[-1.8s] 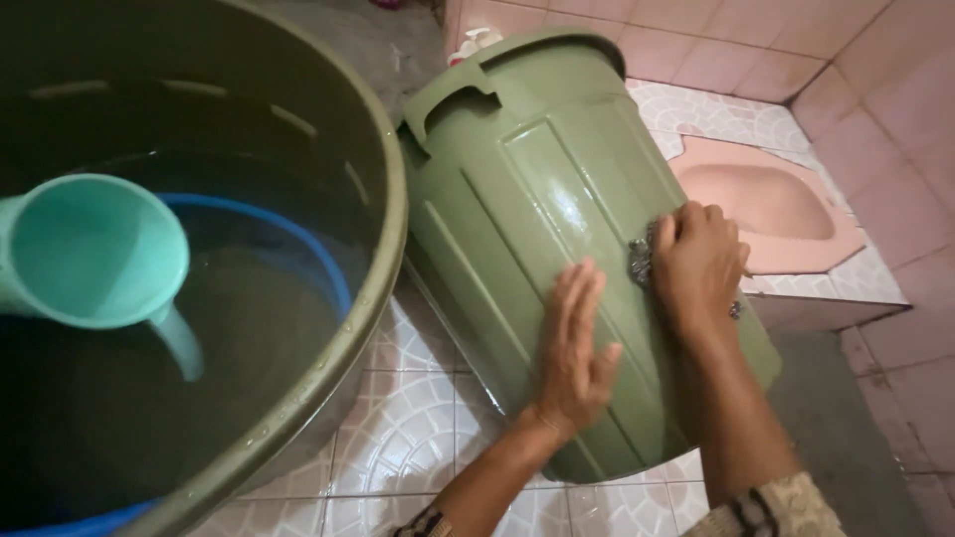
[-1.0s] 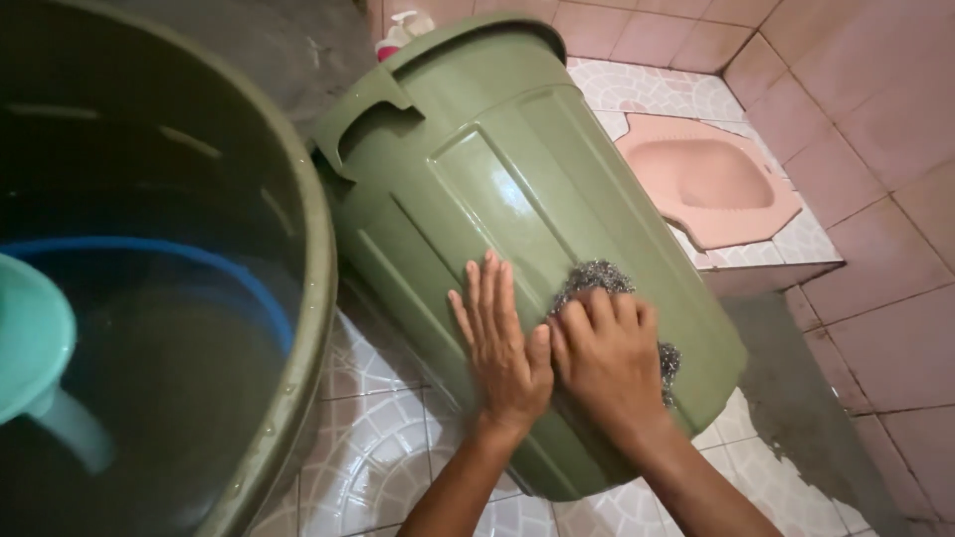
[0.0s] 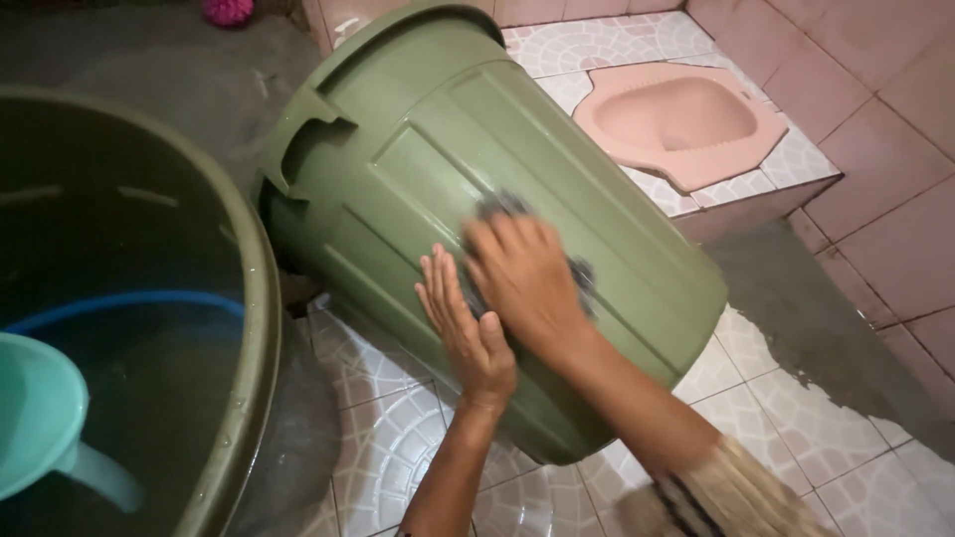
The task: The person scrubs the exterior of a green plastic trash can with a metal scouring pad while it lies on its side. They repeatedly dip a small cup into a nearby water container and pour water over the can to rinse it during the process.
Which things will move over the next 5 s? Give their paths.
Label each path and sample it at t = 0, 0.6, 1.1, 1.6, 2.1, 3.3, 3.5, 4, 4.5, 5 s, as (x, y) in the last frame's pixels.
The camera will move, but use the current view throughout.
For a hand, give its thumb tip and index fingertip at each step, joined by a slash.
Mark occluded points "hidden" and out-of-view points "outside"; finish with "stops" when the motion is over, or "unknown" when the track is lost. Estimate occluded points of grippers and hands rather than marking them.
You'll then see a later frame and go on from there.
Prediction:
green ribbed plastic trash can: (485, 236) (497, 231) (495, 231) (494, 228) (493, 224) (520, 223) (521, 226) (505, 214) (513, 216) (523, 221)
metal scouring pad: (525, 254) (539, 268) (509, 227) (602, 272) (661, 341) (698, 320) (640, 243) (667, 273) (693, 306) (696, 299)
right hand: (478, 266)/(480, 238) (492, 276)/(497, 262) (467, 237)/(473, 225) (552, 250)/(560, 243) (604, 324)/(616, 316) (674, 293)/(682, 286) (613, 202)/(622, 198) (647, 236)/(656, 232) (681, 270)/(690, 263) (679, 262)/(685, 258)

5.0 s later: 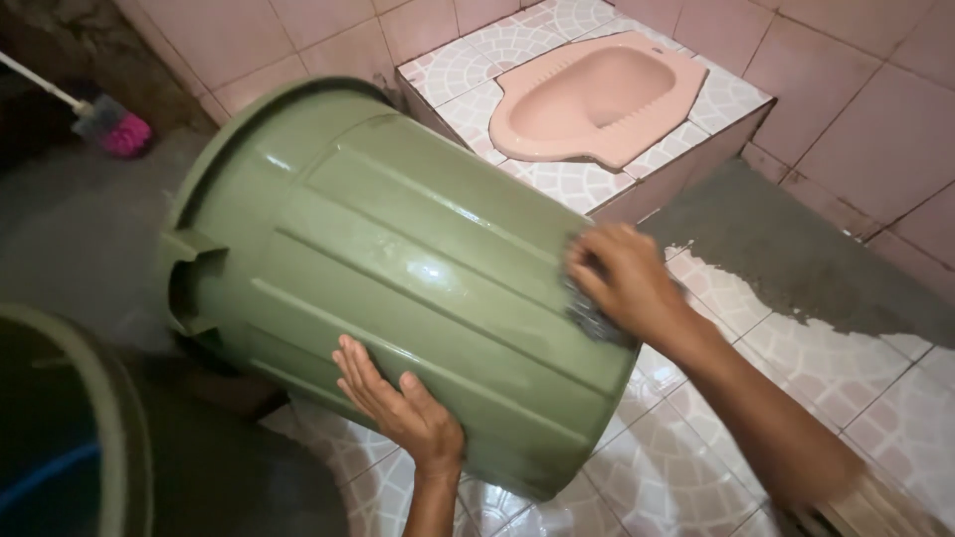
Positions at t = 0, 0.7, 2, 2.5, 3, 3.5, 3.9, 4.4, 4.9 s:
green ribbed plastic trash can: (400, 289) (394, 291) (408, 290) (402, 302) (392, 305) (388, 308) (381, 304) (374, 295) (390, 299)
metal scouring pad: (600, 295) (560, 366) (557, 366) (565, 338) (524, 398) (483, 296) (466, 299) (486, 320) (534, 306)
left hand: (407, 372)/(354, 344) (404, 369)/(353, 343) (407, 373)/(357, 345) (372, 436)/(322, 415) (408, 385)/(339, 351) (447, 344)/(385, 310) (452, 350)/(387, 313) (429, 363)/(376, 324) (427, 363)/(370, 330)
right hand: (571, 266)/(576, 260) (514, 384)/(518, 371) (518, 372)/(527, 356) (525, 338)/(532, 311) (480, 435)/(478, 412) (467, 257)/(472, 249) (448, 255)/(451, 246) (454, 312)/(453, 290) (515, 288)/(521, 277)

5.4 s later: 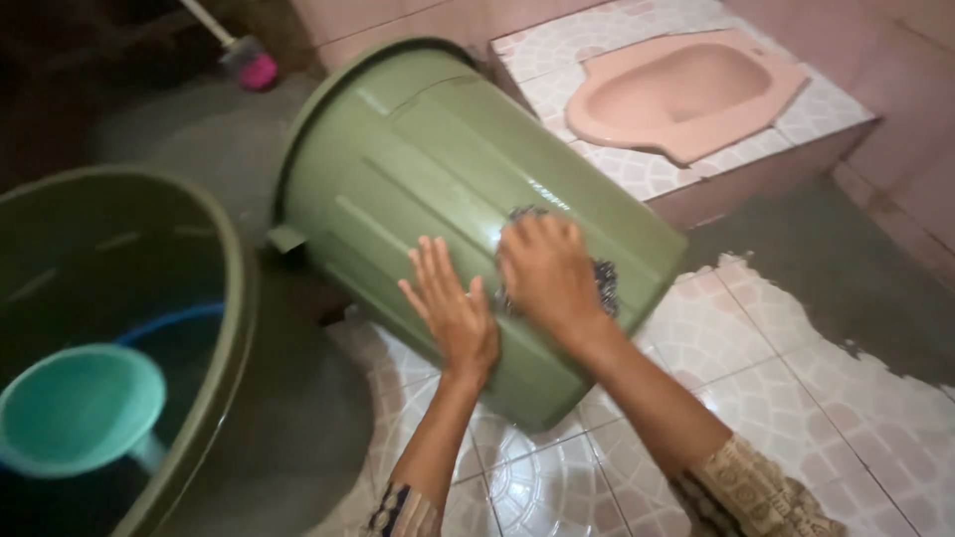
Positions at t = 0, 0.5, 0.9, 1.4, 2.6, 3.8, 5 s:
green ribbed plastic trash can: (470, 231) (469, 263) (460, 341) (520, 280) (450, 327) (472, 296) (491, 271)
metal scouring pad: (555, 272) (526, 256) (423, 531) (423, 531) (423, 531) hidden (491, 354)
teal plastic dipper cup: (81, 410) (81, 410) (81, 410) (81, 410) (216, 250) hidden (206, 426)
left hand: (475, 280)/(433, 244) (441, 361)/(425, 326) (457, 339)/(480, 324) (479, 368)/(499, 328) (488, 363)/(503, 360) (550, 218)/(537, 189) (547, 303)/(528, 243)
right hand: (506, 251)/(513, 240) (533, 166)/(521, 172) (443, 333)/(432, 312) outside (256, 253)/(262, 255) unknown

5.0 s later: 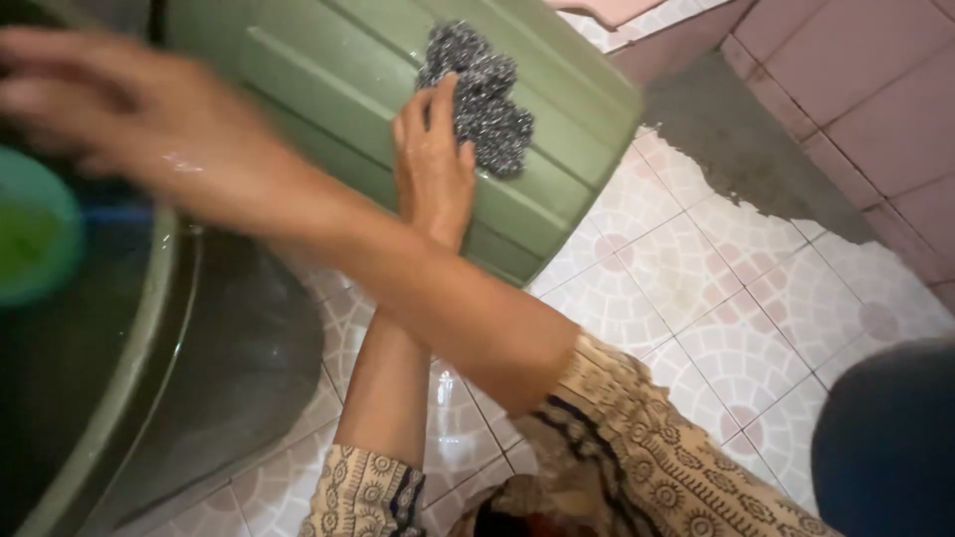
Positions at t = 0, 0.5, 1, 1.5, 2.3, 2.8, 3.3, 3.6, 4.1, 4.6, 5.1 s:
green ribbed plastic trash can: (410, 112) (385, 60) (384, 48) (393, 42) (380, 55) (397, 117) (413, 138) (419, 157) (419, 192) (412, 225) (474, 276)
metal scouring pad: (477, 101) (519, 105) (585, 75) (606, 73) (573, 72) (566, 132) (565, 134) (578, 138) (324, 109) (309, 121) (411, 55)
left hand: (472, 149)/(451, 74) (465, 156)/(444, 113) (507, 179)/(486, 122) (497, 184)/(483, 131) (491, 175)/(424, 144) (561, 248)/(493, 194) (262, 151)/(164, 150) (189, 146)/(145, 143) (276, 140)/(222, 123) (231, 189)/(99, 185) (384, 245)/(276, 218)
right hand: (120, 94)/(98, 75) (445, 122)/(453, 93) (554, 20)/(557, 16) (576, 28)/(572, 20) (540, 38)/(545, 9) (528, 109)/(533, 78) (551, 141)/(555, 123) (575, 138)/(579, 126) (285, 110)/(265, 65) (282, 125)/(261, 91) (415, 4)/(420, 2)

